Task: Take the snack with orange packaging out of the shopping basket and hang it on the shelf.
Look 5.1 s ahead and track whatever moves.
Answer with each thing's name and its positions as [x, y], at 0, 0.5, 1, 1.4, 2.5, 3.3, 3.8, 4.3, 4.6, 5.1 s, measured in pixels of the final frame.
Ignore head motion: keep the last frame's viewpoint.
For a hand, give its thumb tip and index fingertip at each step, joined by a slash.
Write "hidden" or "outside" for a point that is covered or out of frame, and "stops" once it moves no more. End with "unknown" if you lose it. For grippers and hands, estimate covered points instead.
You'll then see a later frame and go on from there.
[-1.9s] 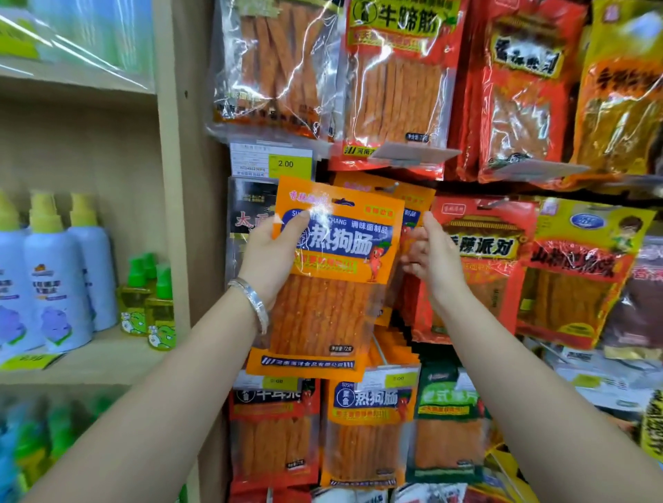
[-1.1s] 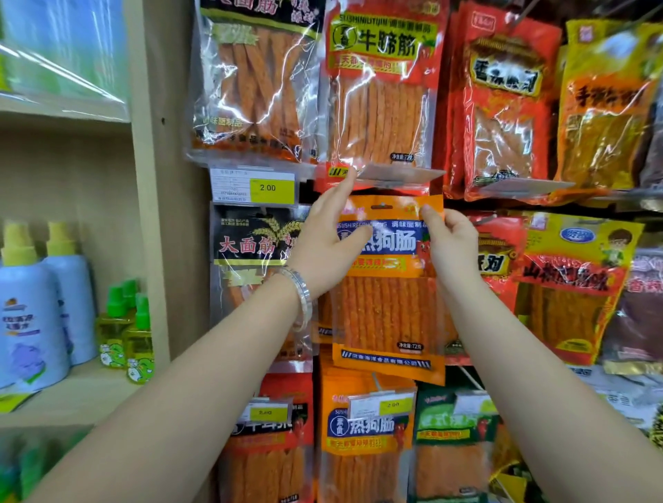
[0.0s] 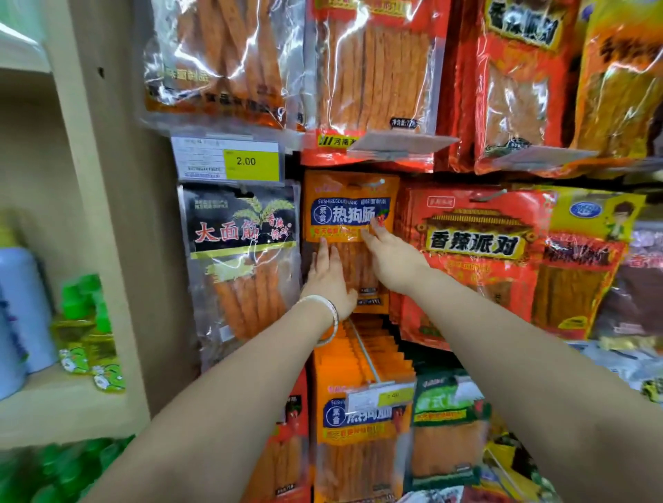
orange snack packet: [350, 241] [350, 270] stops
left hand: [352, 289]/[331, 244] outside/[340, 498] outside outside outside outside outside outside outside outside
right hand: [379, 257]/[363, 225] [396, 453]/[384, 438] outside outside outside outside outside outside outside outside

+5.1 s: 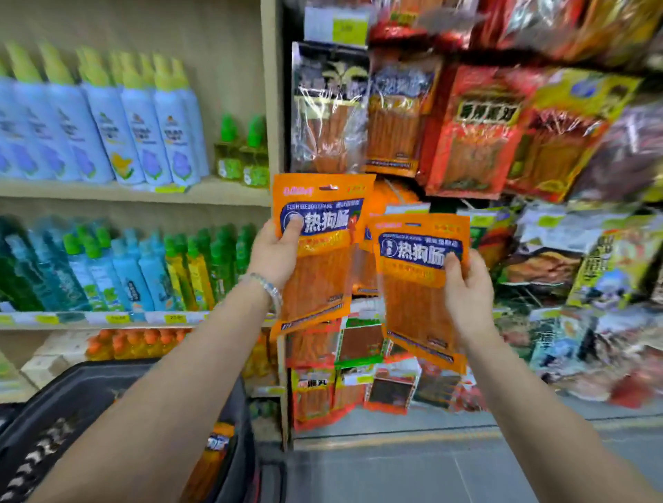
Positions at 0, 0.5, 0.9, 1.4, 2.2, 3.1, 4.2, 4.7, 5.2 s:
orange snack packet: [319, 254] [353, 159] [354, 139] [369, 129] [447, 110] [427, 104] [399, 121] stops
orange snack packet: [423, 290] [444, 165] [422, 130] [422, 125] hidden hidden hidden hidden hidden
left hand: [298, 215]/[302, 214] [326, 100]/[327, 128] [329, 82]/[331, 99] [342, 76]/[343, 90] [399, 86]/[400, 20] [396, 164]/[397, 117] [356, 274]/[354, 266] outside outside
right hand: [449, 252]/[439, 251] [497, 109]/[485, 122] [458, 74]/[451, 81] [455, 72]/[451, 94] [457, 61]/[455, 67] [422, 133]/[425, 104] [403, 270]/[405, 261] [296, 487]/[295, 467] [164, 472]/[172, 462]

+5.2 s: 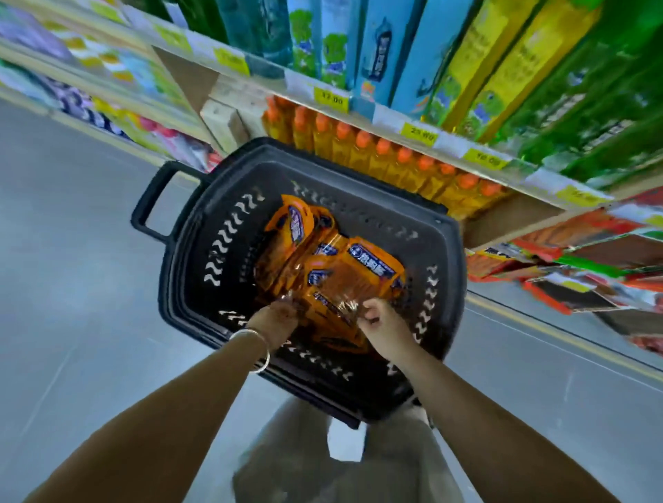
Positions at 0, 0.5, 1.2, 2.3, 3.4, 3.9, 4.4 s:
orange snack packet: [353, 282] [353, 286] [326, 277] [279, 263] hidden hidden hidden
left hand: [298, 319]/[297, 314] [303, 308]/[306, 305] [313, 282]/[313, 284] [279, 274]/[269, 271] unknown
right hand: [356, 318]/[360, 305] [352, 296]/[367, 299] [336, 319]/[335, 301] [367, 305]/[377, 297] unknown

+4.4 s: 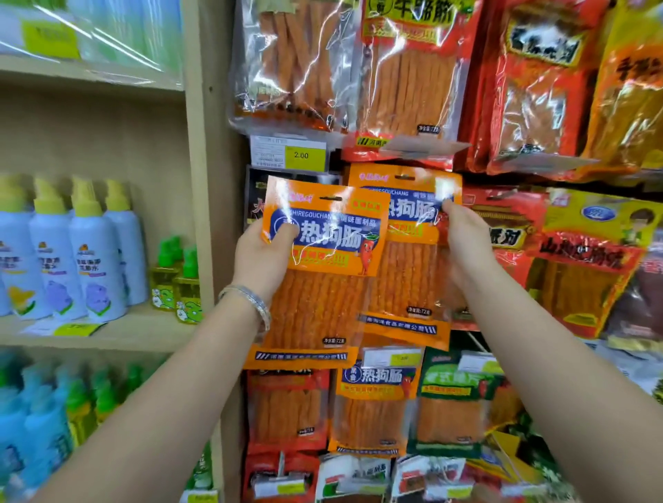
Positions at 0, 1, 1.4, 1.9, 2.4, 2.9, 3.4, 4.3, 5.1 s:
orange snack packet: [319, 274] [416, 259] [414, 245] [405, 235] [377, 220] [351, 230] stops
orange snack packet: [406, 255] [392, 169] hidden hidden hidden hidden hidden hidden hidden
left hand: [293, 223]/[295, 228] [369, 209]/[343, 159] [389, 197]/[371, 139] [383, 292]/[369, 243] [370, 282]/[348, 243] [367, 324]/[377, 310] outside outside outside
right hand: [441, 200]/[430, 208] [439, 182]/[431, 199] [433, 178]/[439, 198] [409, 247]/[425, 207] [402, 245]/[388, 216] [394, 309]/[400, 291] outside outside outside

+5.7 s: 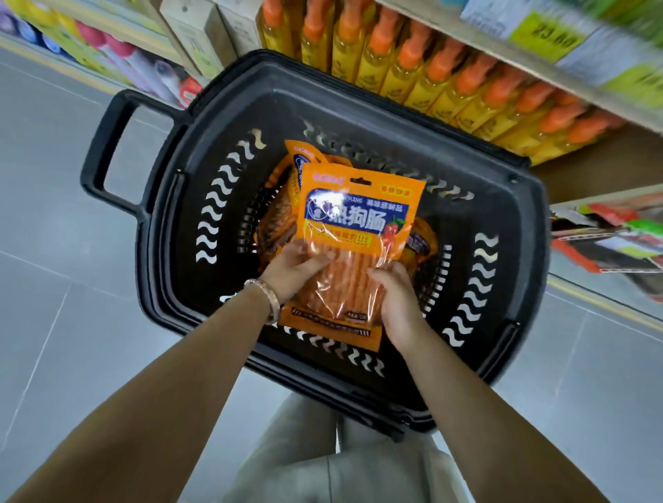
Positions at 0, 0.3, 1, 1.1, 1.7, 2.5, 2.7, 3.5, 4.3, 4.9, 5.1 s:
orange snack packet: [349, 255] [254, 225] [231, 224] [248, 226] [616, 408] hidden hidden hidden hidden hidden hidden
orange snack packet: [287, 199] [287, 199] [321, 220] [339, 220] outside hidden hidden hidden hidden hidden hidden
left hand: [336, 251]/[325, 249] [238, 228]/[227, 230] [222, 222]/[218, 234] [229, 218]/[230, 234] [641, 355]/[613, 375] unknown
right hand: [367, 270]/[369, 260] [334, 233]/[330, 233] [342, 224]/[346, 231] [364, 238]/[368, 242] outside unknown

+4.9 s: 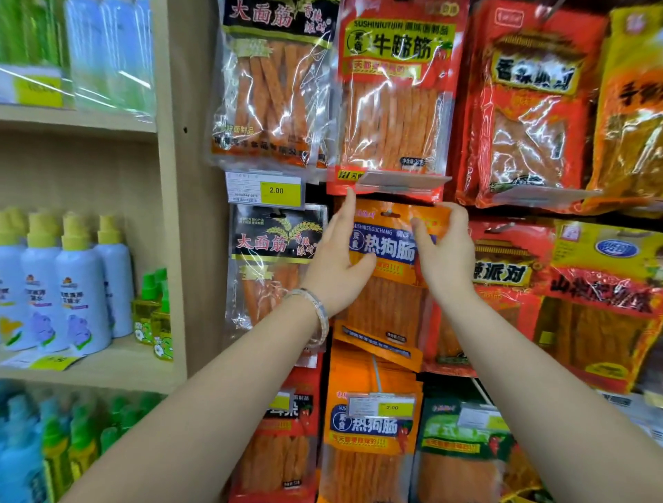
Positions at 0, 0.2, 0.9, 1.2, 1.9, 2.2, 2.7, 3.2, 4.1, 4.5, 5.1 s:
orange snack packet: [385, 282] [376, 271] [368, 261] [366, 267] hidden hidden hidden hidden hidden hidden hidden
left hand: [373, 250]/[351, 186] [375, 300]/[361, 246] [375, 316]/[359, 272] [373, 341]/[375, 308] outside outside outside outside outside outside outside
right hand: [418, 216]/[439, 203] [406, 260]/[437, 217] [402, 272]/[392, 241] [399, 298]/[399, 274] outside outside outside outside outside outside outside

